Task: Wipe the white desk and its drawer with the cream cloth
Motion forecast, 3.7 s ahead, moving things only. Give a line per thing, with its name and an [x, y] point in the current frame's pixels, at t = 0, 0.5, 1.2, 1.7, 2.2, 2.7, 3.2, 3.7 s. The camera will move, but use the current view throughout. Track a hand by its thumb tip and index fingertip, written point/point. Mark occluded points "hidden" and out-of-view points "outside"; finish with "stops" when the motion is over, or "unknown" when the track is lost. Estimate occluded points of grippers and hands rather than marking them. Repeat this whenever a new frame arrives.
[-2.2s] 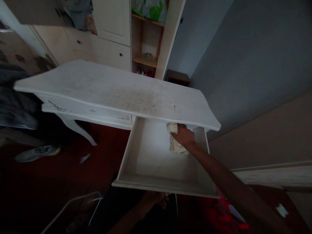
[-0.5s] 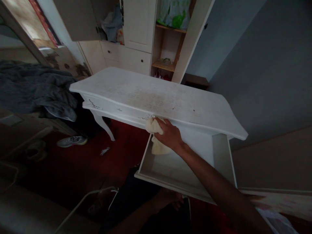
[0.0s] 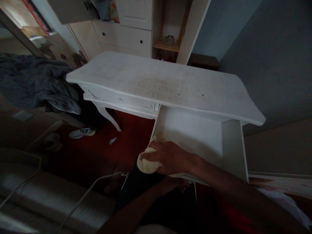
cream cloth: [149, 161] [204, 179] [215, 142] [205, 127] [219, 125] [224, 159] [272, 100] [225, 96]
white desk drawer: [199, 144] [192, 143] [180, 147] [179, 147] [178, 146] [177, 146] [180, 145] [184, 146]
left hand: [188, 182]/[188, 184] [188, 182]/[187, 182] [184, 178]/[183, 180] [184, 172]/[180, 180] unknown
right hand: [155, 166]/[140, 157] [217, 187]/[193, 171] [221, 145]/[211, 144] [208, 132]/[199, 127] [229, 135]/[220, 121] [229, 163]/[219, 145] [285, 93]/[298, 75] [225, 93]/[236, 78]

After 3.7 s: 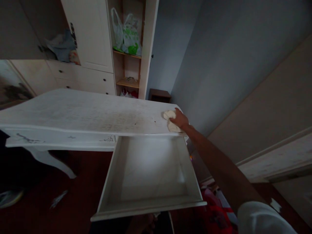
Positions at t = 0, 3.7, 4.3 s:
cream cloth: [172, 121] [177, 117] [177, 117]
white desk drawer: [150, 174] [155, 152] [153, 143]
left hand: [150, 216]/[154, 216] [155, 161]/[160, 168] [152, 142]/[155, 146]
right hand: [170, 119]/[174, 109] [179, 124]/[182, 115] [180, 124]/[182, 115]

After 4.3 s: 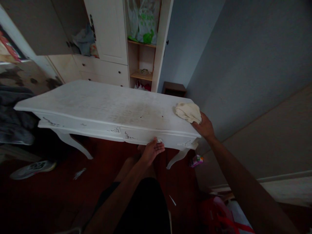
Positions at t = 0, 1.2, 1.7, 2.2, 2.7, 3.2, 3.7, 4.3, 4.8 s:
cream cloth: [189, 112] [189, 119] [186, 121] [189, 146] [174, 145] [150, 143] [117, 140] [148, 148] [178, 146]
left hand: [157, 137]/[160, 143] [122, 110]/[124, 110] [108, 104]/[111, 104] unknown
right hand: [191, 121]/[196, 111] [193, 128]/[200, 116] [184, 126]/[190, 113] [188, 149]/[193, 135] [176, 145]/[186, 134] [154, 149]/[153, 135] [125, 146]/[118, 133] [156, 155]/[149, 142] [179, 153]/[180, 139]

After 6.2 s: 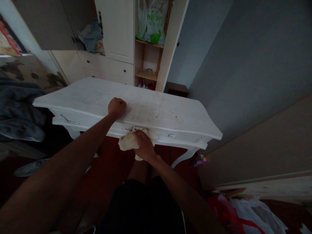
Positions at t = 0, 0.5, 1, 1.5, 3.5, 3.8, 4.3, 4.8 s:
cream cloth: [131, 141] [140, 147] [171, 150] [188, 149] [188, 115] stops
right hand: [135, 147]/[131, 133] [144, 153]/[141, 139] [176, 155]/[172, 142] [193, 155]/[190, 143] [213, 116]/[216, 116] [222, 113]/[214, 121] [213, 118]/[211, 120] [203, 139]/[198, 140]

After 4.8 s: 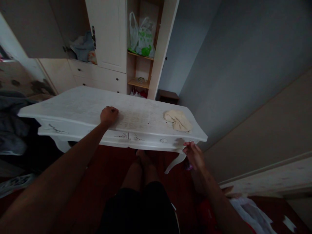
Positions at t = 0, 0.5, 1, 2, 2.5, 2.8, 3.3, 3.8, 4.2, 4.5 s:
cream cloth: [177, 120] [177, 120] [177, 120] [177, 120] [177, 120] [177, 120] [177, 120] [178, 126] [160, 136] [148, 145]
white desk drawer: [162, 140] [162, 140] [162, 141] [164, 159] [162, 167] [161, 166] [162, 167] [164, 167] [167, 168] [168, 169]
left hand: [116, 111]/[118, 112] [116, 111]/[117, 112] [116, 111]/[117, 112] [117, 111]/[116, 111] [117, 111]/[116, 111] [119, 112]/[118, 112] [185, 131]/[190, 113] [181, 127]/[179, 120] [165, 145]/[165, 134] [154, 153]/[157, 146]
right hand: [191, 142]/[187, 143] [165, 139]/[160, 142] [162, 140]/[161, 142] [164, 180]/[160, 186] [163, 197]/[159, 200] [163, 197]/[158, 200] unknown

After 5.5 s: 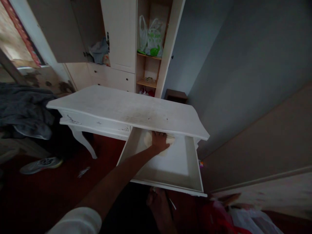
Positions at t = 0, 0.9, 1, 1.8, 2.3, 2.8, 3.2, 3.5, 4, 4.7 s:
cream cloth: [157, 139] [174, 146] [175, 155] [174, 167] [148, 164] [145, 160] [144, 143] [144, 143] [143, 148] [144, 144]
white desk drawer: [162, 162] [157, 161] [156, 160] [154, 159] [159, 160] [164, 162] [163, 164] [166, 163] [167, 167] [165, 167]
left hand: [170, 145]/[166, 136] [180, 155]/[183, 147] [180, 164]/[182, 156] [177, 181]/[180, 182] [147, 174]/[155, 172] [139, 166]/[150, 161] [144, 143]/[146, 137] [147, 143]/[143, 137] [148, 147]/[142, 142] [151, 135]/[143, 134]
right hand: [155, 187]/[153, 189] [155, 187]/[152, 189] [156, 187]/[152, 189] [156, 188]/[152, 189] [155, 189]/[153, 190] [156, 189]/[154, 191] [156, 190]/[155, 190] [156, 189]/[154, 191] [158, 194]/[155, 198] [154, 195]/[152, 197]

